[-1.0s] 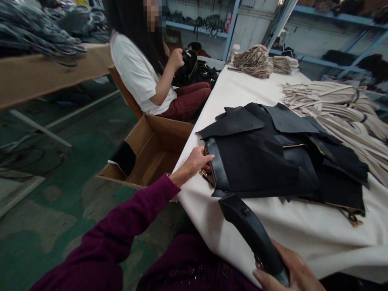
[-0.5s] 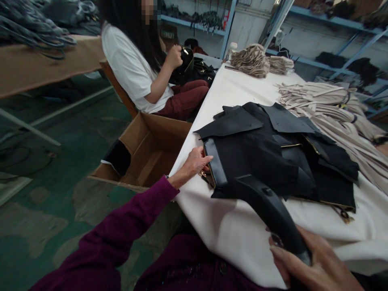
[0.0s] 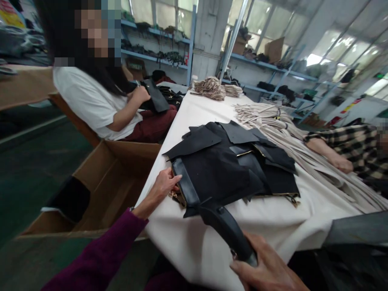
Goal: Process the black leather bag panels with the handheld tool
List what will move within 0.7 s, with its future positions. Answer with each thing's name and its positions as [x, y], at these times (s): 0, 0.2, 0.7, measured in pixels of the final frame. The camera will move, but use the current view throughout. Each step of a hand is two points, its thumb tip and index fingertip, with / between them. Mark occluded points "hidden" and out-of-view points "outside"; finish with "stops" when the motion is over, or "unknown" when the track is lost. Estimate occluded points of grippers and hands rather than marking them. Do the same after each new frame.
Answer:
black handheld tool: [229, 230] [244, 220] [299, 193]
left hand: [185, 175]/[179, 175] [185, 175]/[180, 175] [201, 209]/[205, 193]
right hand: [237, 260]/[235, 246] [250, 253]/[247, 243] [293, 209]/[297, 220]

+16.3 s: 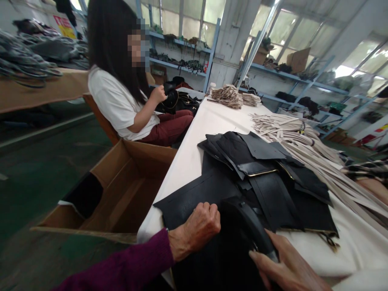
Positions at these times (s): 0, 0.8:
black leather bag panel with zipper: [215, 241] [211, 221]

